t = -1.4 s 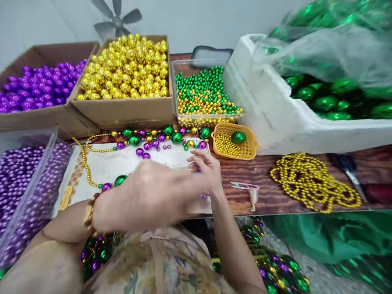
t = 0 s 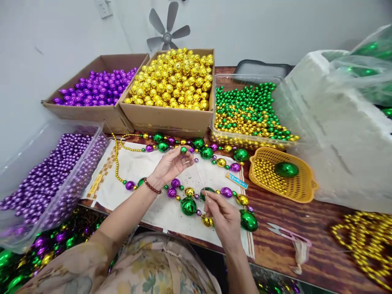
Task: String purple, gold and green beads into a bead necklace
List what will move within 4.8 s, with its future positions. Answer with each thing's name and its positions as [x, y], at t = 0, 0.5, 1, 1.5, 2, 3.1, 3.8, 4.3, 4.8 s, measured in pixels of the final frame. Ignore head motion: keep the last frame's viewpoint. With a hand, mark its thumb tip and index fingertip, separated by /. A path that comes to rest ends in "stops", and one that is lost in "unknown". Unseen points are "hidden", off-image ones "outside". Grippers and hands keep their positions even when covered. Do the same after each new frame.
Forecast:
long beading needle: [200, 180] [192, 172] [190, 174] [192, 175] [217, 166] [241, 168] [243, 155] [239, 152] [250, 134]
small green bead: [184, 149] [182, 151] [179, 151] [183, 155] [217, 176] [238, 178] [238, 170] [233, 168] [240, 162]
left hand: [183, 146]/[188, 148] [181, 146]/[186, 148] [178, 147]/[184, 149] [184, 150]/[187, 153] [215, 153]/[217, 153] unknown
right hand: [206, 197]/[200, 192] [202, 197]/[196, 193] [201, 197]/[194, 193] [199, 195]/[193, 191] [216, 185]/[212, 180] [234, 185]/[230, 183] [234, 177]/[234, 176] [229, 175]/[230, 175] [235, 168]/[234, 170]

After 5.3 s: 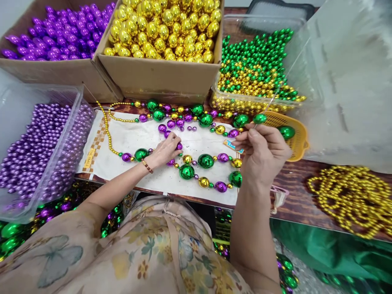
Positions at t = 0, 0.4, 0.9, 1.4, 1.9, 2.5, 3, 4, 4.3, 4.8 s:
long beading needle: [284, 80] [269, 94] [276, 91] [277, 95] [277, 95] [275, 96] [266, 97] [248, 96] [241, 97] [232, 98]
small green bead: [260, 119] [259, 126] [266, 123] [267, 125] [266, 126] [263, 126] [256, 126] [242, 125] [236, 125] [229, 126]
left hand: [180, 151]/[181, 145] [185, 149]/[186, 142] [229, 187]/[233, 172] [229, 177]/[231, 162] [226, 178]/[232, 164] [221, 180]/[222, 157] [210, 186]/[209, 161] [183, 165]/[179, 156] [182, 157]/[181, 148] [179, 152]/[178, 141]
right hand: [249, 129]/[249, 130] [254, 134]/[252, 135] [261, 132]/[257, 133] [261, 135]/[259, 135] [260, 135]/[257, 135] [258, 135]/[254, 135] [251, 134]/[249, 136] [237, 133]/[235, 133] [231, 134]/[229, 134] [225, 134]/[223, 133]

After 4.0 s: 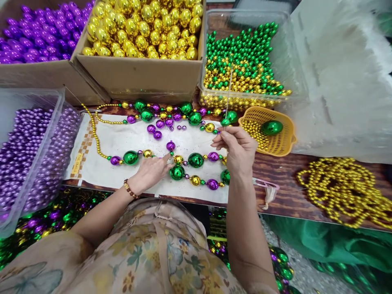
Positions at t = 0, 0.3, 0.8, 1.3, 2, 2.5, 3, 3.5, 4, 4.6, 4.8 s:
long beading needle: [229, 93] [222, 94] [214, 95] [207, 108] [191, 139] [188, 133] [200, 117] [207, 110] [204, 110] [204, 105] [215, 101]
small green bead: [225, 123] [219, 123] [213, 124] [211, 128] [195, 140] [184, 131] [207, 135] [210, 133] [208, 134] [205, 129] [212, 126]
left hand: [173, 165]/[169, 156] [170, 158]/[170, 148] [168, 152]/[167, 141] [173, 146]/[169, 140] [170, 147]/[169, 143] [171, 147]/[170, 141] [174, 145]/[169, 138] [164, 152]/[169, 148] [165, 156]/[172, 154] [168, 150]/[172, 142] [170, 150]/[171, 146]
right hand: [221, 131]/[219, 131] [215, 132]/[214, 132] [209, 132]/[208, 132] [211, 134]/[210, 135] [210, 144]/[206, 145] [203, 144]/[203, 145] [206, 142]/[209, 141] [208, 141]/[209, 140] [207, 142]/[208, 140] [202, 141]/[203, 136] [208, 138]/[209, 134]

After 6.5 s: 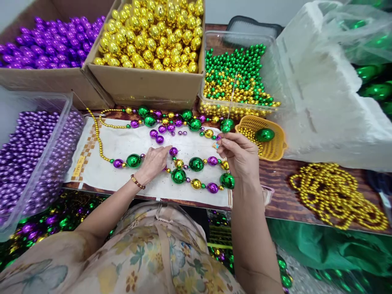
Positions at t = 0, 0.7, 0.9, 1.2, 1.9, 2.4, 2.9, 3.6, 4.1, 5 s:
long beading needle: [231, 102] [208, 116] [206, 117] [214, 100] [197, 108] [203, 112] [213, 108] [179, 135] [179, 135] [179, 106]
small green bead: [225, 129] [205, 137] [203, 138] [210, 128] [196, 132] [201, 136] [210, 129] [185, 148] [185, 148] [184, 130]
large gold bead: hidden hidden hidden hidden hidden hidden [149, 69] [165, 105] [168, 107] [183, 118]
left hand: [166, 154]/[172, 147] [154, 154]/[160, 149] [164, 156]/[172, 148] [151, 146]/[156, 139] [133, 113]/[138, 109] [154, 65]/[145, 60] [153, 66]/[153, 55] [161, 99]/[166, 100] [164, 100]/[169, 103] [184, 112]/[188, 110]
right hand: [220, 140]/[223, 137] [201, 146]/[202, 143] [200, 147]/[200, 143] [205, 139]/[208, 136] [194, 142]/[195, 139] [198, 143]/[198, 141] [207, 139]/[207, 136] [189, 156]/[185, 155] [187, 155]/[184, 156] [184, 140]/[183, 137]

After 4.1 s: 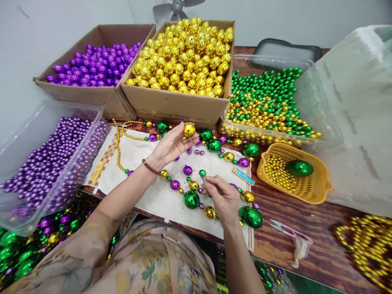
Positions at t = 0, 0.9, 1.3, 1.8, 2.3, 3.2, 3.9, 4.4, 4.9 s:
long beading needle: [197, 158] [202, 130] [200, 127] [216, 112] [191, 86] [180, 112] [199, 124] [253, 136] [284, 121]
small green bead: [203, 173] [204, 156] [206, 158] [216, 149] [194, 137] [187, 152] [205, 164] [254, 171] [281, 166]
large gold bead: [189, 130] [204, 144] [204, 148] [217, 136] [194, 119] [186, 139] [203, 152] [255, 159] [282, 152]
left hand: [186, 123]/[191, 126] [206, 139]/[211, 136] [205, 146]/[211, 141] [174, 158]/[179, 152] [182, 203]/[182, 205] [175, 211]/[178, 209] [174, 185]/[177, 180] [192, 236]/[195, 232] outside
right hand: [204, 182]/[201, 181] [203, 166]/[201, 162] [205, 164]/[206, 163] [213, 156]/[216, 155] [190, 145]/[196, 145] [186, 160]/[191, 157] [207, 172]/[206, 170] [253, 179]/[255, 178] [278, 174]/[282, 174]

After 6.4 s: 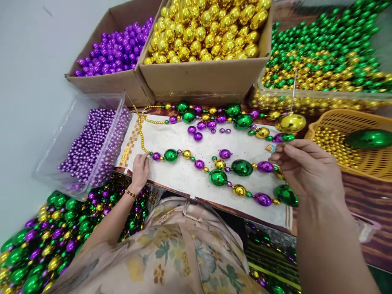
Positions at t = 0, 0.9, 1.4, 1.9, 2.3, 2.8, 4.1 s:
long beading needle: [294, 94] [308, 95] [315, 94] [314, 97] [310, 99] [314, 97] [351, 99]
small green bead: [288, 137] [294, 141] [298, 142] [299, 144] [296, 144] [299, 144] [326, 150]
large gold bead: [292, 123] [301, 127] [305, 127] [305, 129] [302, 130] [306, 128] [335, 133]
left hand: [146, 158]/[151, 151] [156, 166]/[161, 156] [174, 166]/[176, 152] [188, 170]/[189, 155] [190, 172]/[193, 157] [196, 180]/[204, 166] [229, 213]/[242, 195]
right hand: [279, 149]/[288, 145] [284, 152]/[292, 150] [288, 154]/[295, 152] [291, 154]/[295, 153] [290, 155]/[294, 154] [292, 155]/[296, 154] [319, 160]/[317, 160]

